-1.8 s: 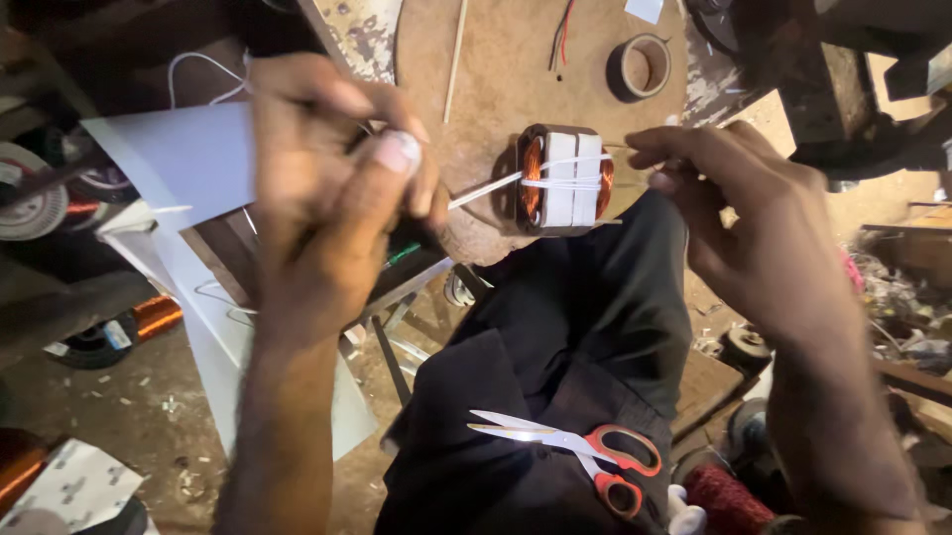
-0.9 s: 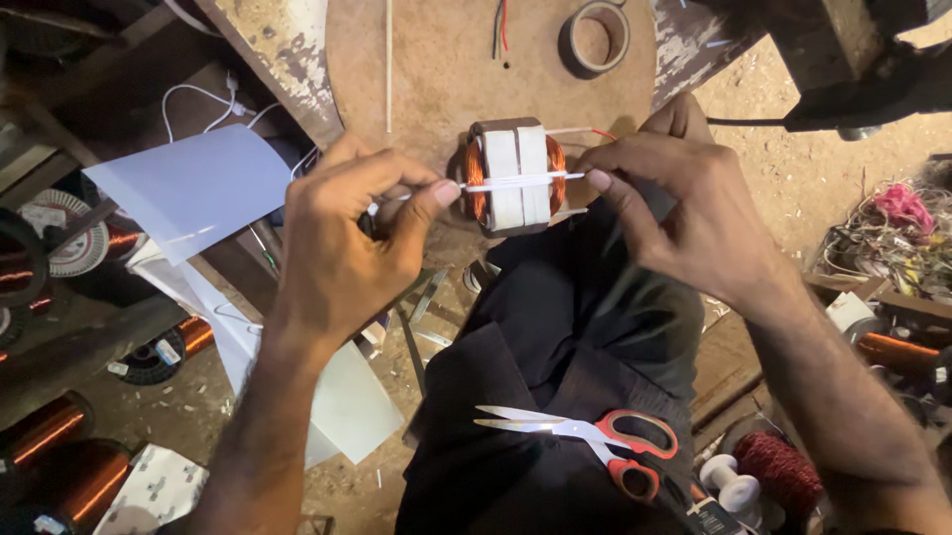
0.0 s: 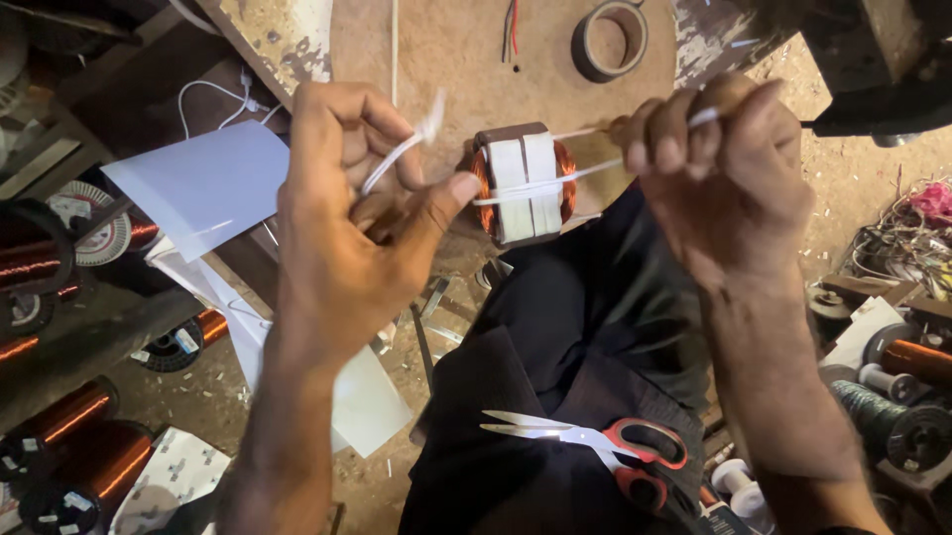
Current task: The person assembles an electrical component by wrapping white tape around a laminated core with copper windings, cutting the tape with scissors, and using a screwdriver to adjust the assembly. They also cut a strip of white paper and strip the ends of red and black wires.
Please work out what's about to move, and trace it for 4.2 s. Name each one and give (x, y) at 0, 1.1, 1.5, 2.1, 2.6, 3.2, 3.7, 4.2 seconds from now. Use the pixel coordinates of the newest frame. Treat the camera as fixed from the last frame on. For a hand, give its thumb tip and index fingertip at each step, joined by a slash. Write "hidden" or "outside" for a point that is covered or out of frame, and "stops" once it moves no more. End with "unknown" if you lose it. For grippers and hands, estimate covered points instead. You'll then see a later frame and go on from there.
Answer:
laminated stator core with copper windings: (524, 184) (504, 174) (530, 169) (536, 157) (748, 301) (521, 347) (534, 308) (486, 169)
white binding tape: (521, 189) (505, 216) (523, 217) (523, 213) (690, 406) (611, 473) (597, 440) (443, 223)
left hand: (473, 178)/(404, 129) (491, 230)/(445, 230) (497, 229)/(476, 273) (495, 244)/(489, 284) (644, 485)/(619, 503) (572, 391)/(551, 403) (608, 355)/(575, 383) (499, 238)/(445, 272)
right hand: (771, 100)/(711, 159) (503, 227)/(564, 205) (532, 215)/(608, 250) (544, 193)/(590, 253) (665, 323)/(650, 319) (596, 467)/(624, 511) (532, 457)/(566, 489) (510, 186)/(569, 246)

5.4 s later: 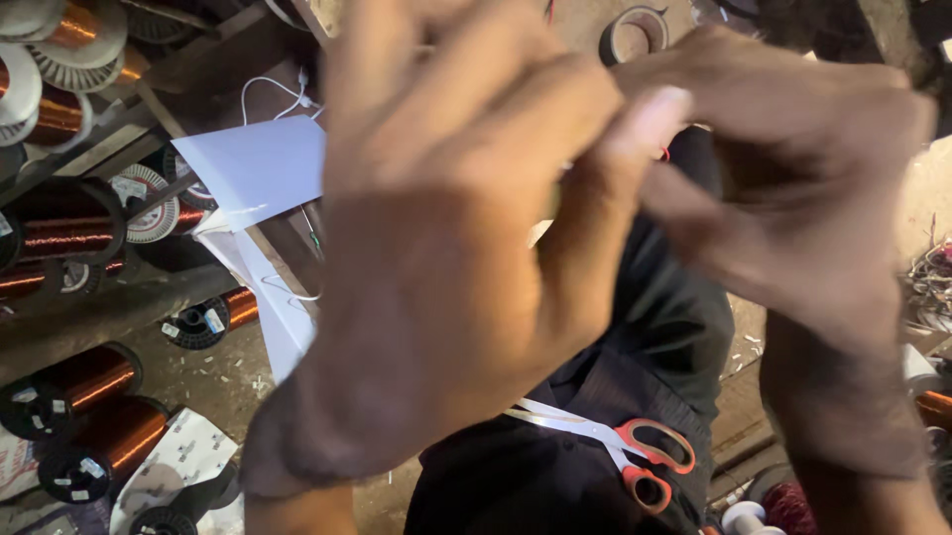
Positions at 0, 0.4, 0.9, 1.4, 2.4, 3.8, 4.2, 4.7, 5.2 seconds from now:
laminated stator core with copper windings: hidden (541, 129) (541, 129) (541, 129) (537, 136) (544, 136) (529, 129) (521, 119) (518, 130)
white binding tape: hidden (537, 127) (567, 16) (541, 99) (520, 109) (572, 87) (576, 88) (539, 163) (564, 140)
left hand: (616, 132)/(586, 143) (531, 112)/(575, 65) (539, 52)/(554, 20) (400, 58)/(387, 62) (411, 126)/(410, 106) (528, 120)/(537, 138) (533, 140)/(519, 141) (554, 158)/(528, 126) (522, 174)/(522, 155)
right hand: (623, 153)/(625, 113) (651, 103)/(602, 107) (578, 97)/(550, 58) (732, 125)/(671, 101) (662, 60)/(649, 115) (585, 148)/(610, 92) (631, 85)/(659, 73) (534, 259)/(552, 250) (596, 131)/(592, 114)

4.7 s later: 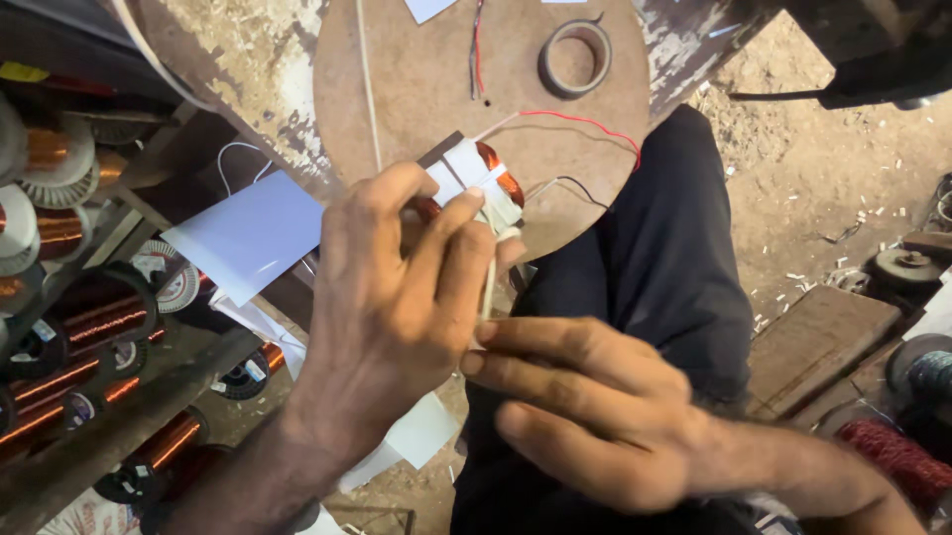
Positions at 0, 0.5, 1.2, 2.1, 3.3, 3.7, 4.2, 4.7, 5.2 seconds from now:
laminated stator core with copper windings: (470, 186) (470, 196) (464, 187) (485, 197) (507, 196) (484, 212) stops
white binding tape: (489, 275) (517, 225) (496, 232) (518, 161) (519, 201) (602, 241) (510, 269) (435, 202) (450, 213)
orange-handled scissors: (636, 442) (636, 442) (636, 442) (636, 442) (636, 442) (636, 442) (636, 442) (629, 444) (626, 420)
left hand: (509, 248)/(469, 222) (479, 270)/(473, 254) (481, 268)/(474, 259) (472, 263)/(431, 299) (437, 195)/(448, 114) (527, 285)/(516, 284) (413, 351)/(428, 349) (423, 222)/(431, 191) (425, 226)/(447, 206)
right hand: (504, 407)/(521, 395) (551, 205)/(540, 195) (522, 233)/(497, 226) (590, 6)/(587, 74) (721, 204)/(695, 241) (707, 279)/(671, 244) (517, 293)/(504, 328) (622, 432)/(642, 402) (689, 478)/(651, 436)

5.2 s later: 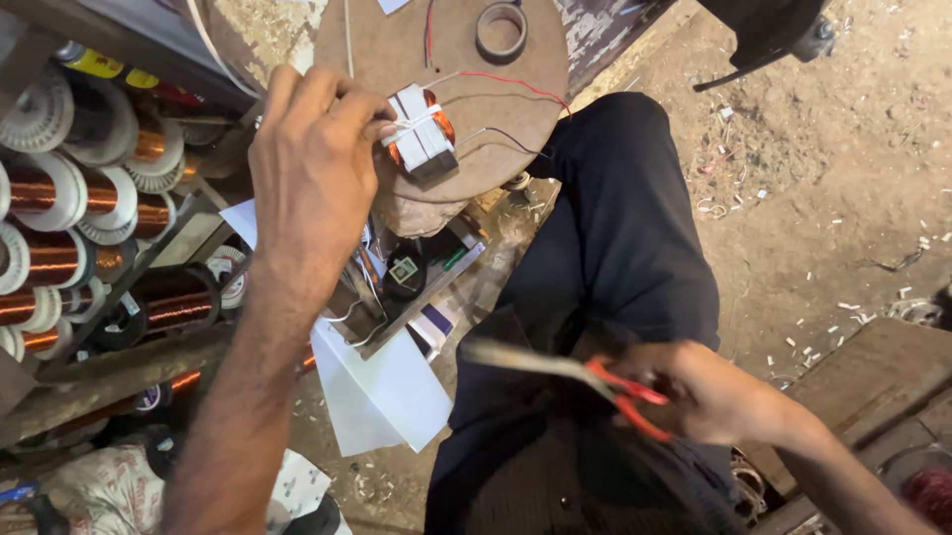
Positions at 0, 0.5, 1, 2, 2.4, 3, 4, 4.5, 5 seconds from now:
laminated stator core with copper windings: (418, 134) (418, 134) (418, 134) (410, 116) (434, 165) (415, 238) (476, 324) (494, 342) (541, 369)
white binding tape: (393, 129) (256, 129) (397, 127) (264, 41) (264, 41) (264, 41) hidden hidden hidden
orange-handled scissors: (592, 374) (435, 225) (429, 188) (620, 390) (617, 416) stops
left hand: (368, 131)/(380, 111) (378, 143)/(380, 120) (381, 139)/(376, 110) (387, 134)/(362, 87) (412, 203)/(400, 166) (327, 235)/(391, 176) (417, 318)/(479, 274) (425, 365)/(488, 304) (559, 435)/(406, 339)
right hand: (644, 421)/(608, 381) (509, 253)/(422, 283) (452, 243)/(437, 249) (674, 409)/(642, 374) (462, 213)/(470, 165) (473, 270)/(449, 259) (513, 376)/(505, 362) (501, 397)/(507, 384) (621, 374)/(618, 273)

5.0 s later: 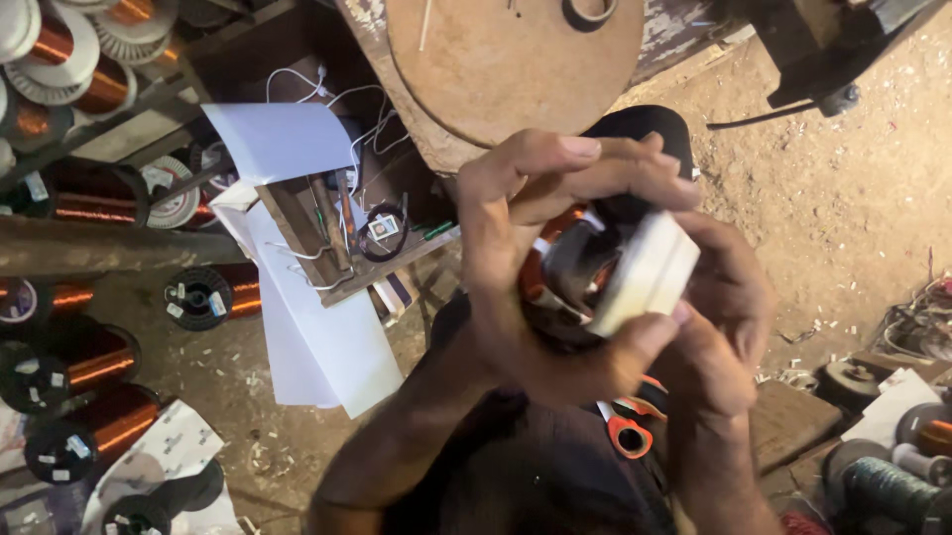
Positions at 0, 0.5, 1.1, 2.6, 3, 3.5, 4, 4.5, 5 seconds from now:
laminated stator core with copper windings: (607, 278) (645, 277) (679, 332) (617, 300) (602, 288) (560, 236) (515, 42) (555, 57) (521, 26)
left hand: (655, 303)/(580, 140) (679, 333)/(562, 133) (694, 391)/(553, 142) (637, 354)/(543, 170) (632, 316)/(500, 155) (583, 238)/(510, 162) (542, 56)/outside (582, 50)/outside (548, 43)/outside
right hand: (670, 305)/(673, 226) (671, 300)/(722, 203) (689, 311)/(734, 220) (656, 318)/(686, 267) (633, 320)/(668, 232) (618, 313)/(604, 311) (535, 314)/(504, 304) (433, 226)/(437, 230) (450, 220)/(451, 220)

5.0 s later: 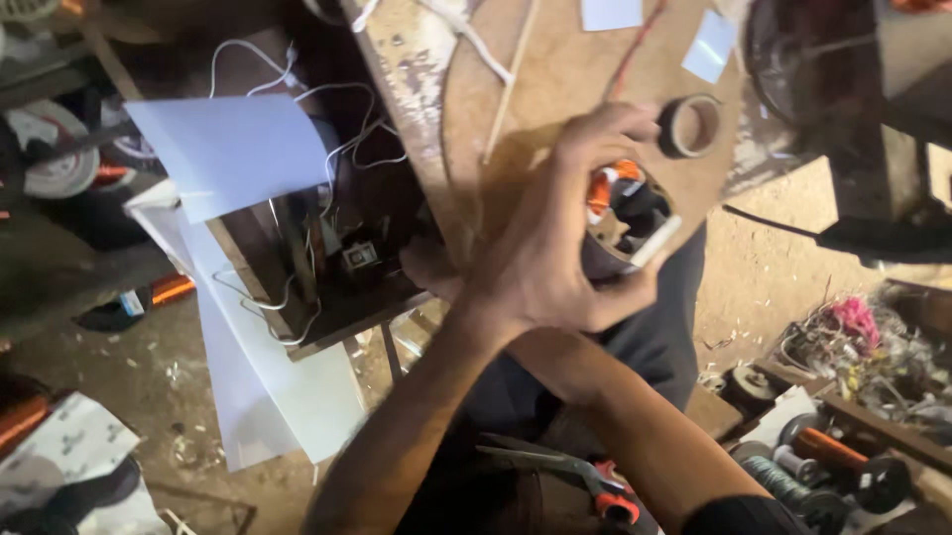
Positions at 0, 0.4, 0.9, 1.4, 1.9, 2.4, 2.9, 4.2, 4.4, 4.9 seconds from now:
laminated stator core with copper windings: (628, 218) (636, 226) (644, 226) (678, 312) outside outside outside outside outside outside
green-handled screwdriver: hidden hidden hidden (824, 469) outside outside outside outside outside outside
left hand: (658, 254)/(625, 112) (652, 254)/(622, 109) (658, 246)/(628, 85) (698, 313)/(707, 158) outside outside outside outside outside outside/(815, 464)
right hand: (433, 262)/(432, 259) (426, 277)/(424, 270) (429, 298)/(422, 284) (881, 496)/(849, 466) outside outside outside outside outside outside

